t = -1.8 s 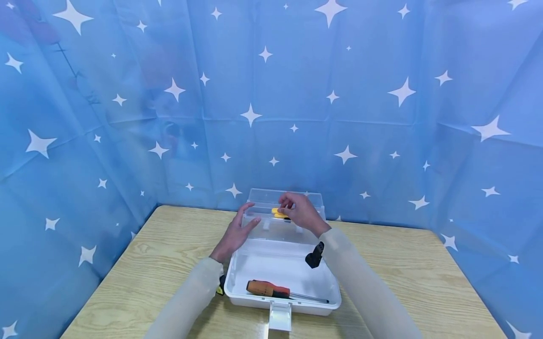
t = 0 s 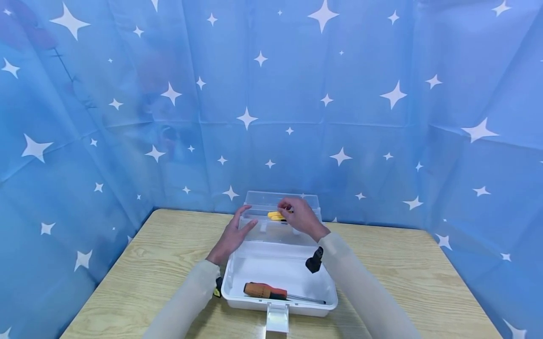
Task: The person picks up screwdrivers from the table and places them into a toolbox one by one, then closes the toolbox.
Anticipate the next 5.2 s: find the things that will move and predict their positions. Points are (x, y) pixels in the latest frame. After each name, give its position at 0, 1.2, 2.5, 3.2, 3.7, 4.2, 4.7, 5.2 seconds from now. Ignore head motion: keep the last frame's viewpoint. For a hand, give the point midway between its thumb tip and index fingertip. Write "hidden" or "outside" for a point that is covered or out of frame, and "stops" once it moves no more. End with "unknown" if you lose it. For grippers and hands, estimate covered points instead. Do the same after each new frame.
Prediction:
white plastic toolbox with clear lid: (279, 259) (279, 259) (280, 258) (281, 257) (281, 252) (282, 248) (283, 245) (286, 242)
small yellow-handled screwdriver: (281, 215) (294, 224) stops
left hand: (259, 212) (250, 209) (242, 206) (241, 199) (237, 195) (236, 192) unknown
right hand: (283, 211) (330, 201) (332, 212) (336, 203) unknown

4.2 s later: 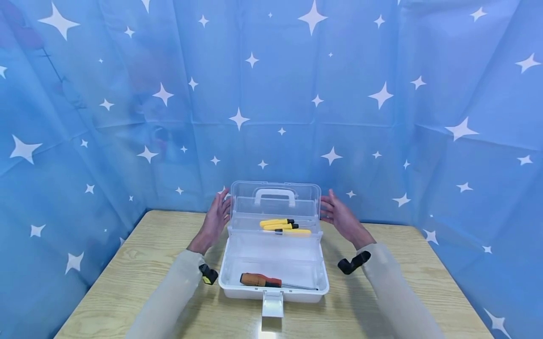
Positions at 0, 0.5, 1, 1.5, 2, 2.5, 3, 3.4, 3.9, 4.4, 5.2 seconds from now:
right hand: (331, 193) (334, 192) (340, 194) (339, 200) (338, 205) (339, 205) (336, 213) (336, 221) (339, 234) (340, 242) (337, 249)

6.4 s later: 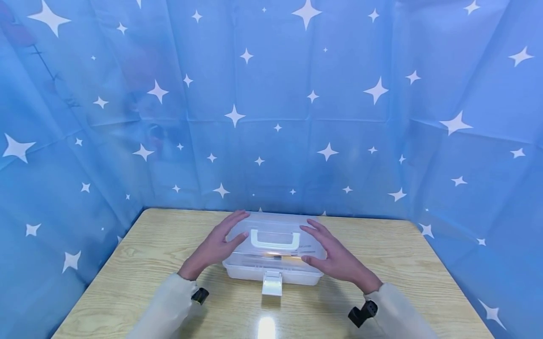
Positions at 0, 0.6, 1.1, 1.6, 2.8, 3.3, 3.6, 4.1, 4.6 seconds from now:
left hand: (255, 224) (274, 222) stops
right hand: (308, 242) (280, 257) (273, 273) (270, 283) (269, 285) (269, 280) (270, 277) stops

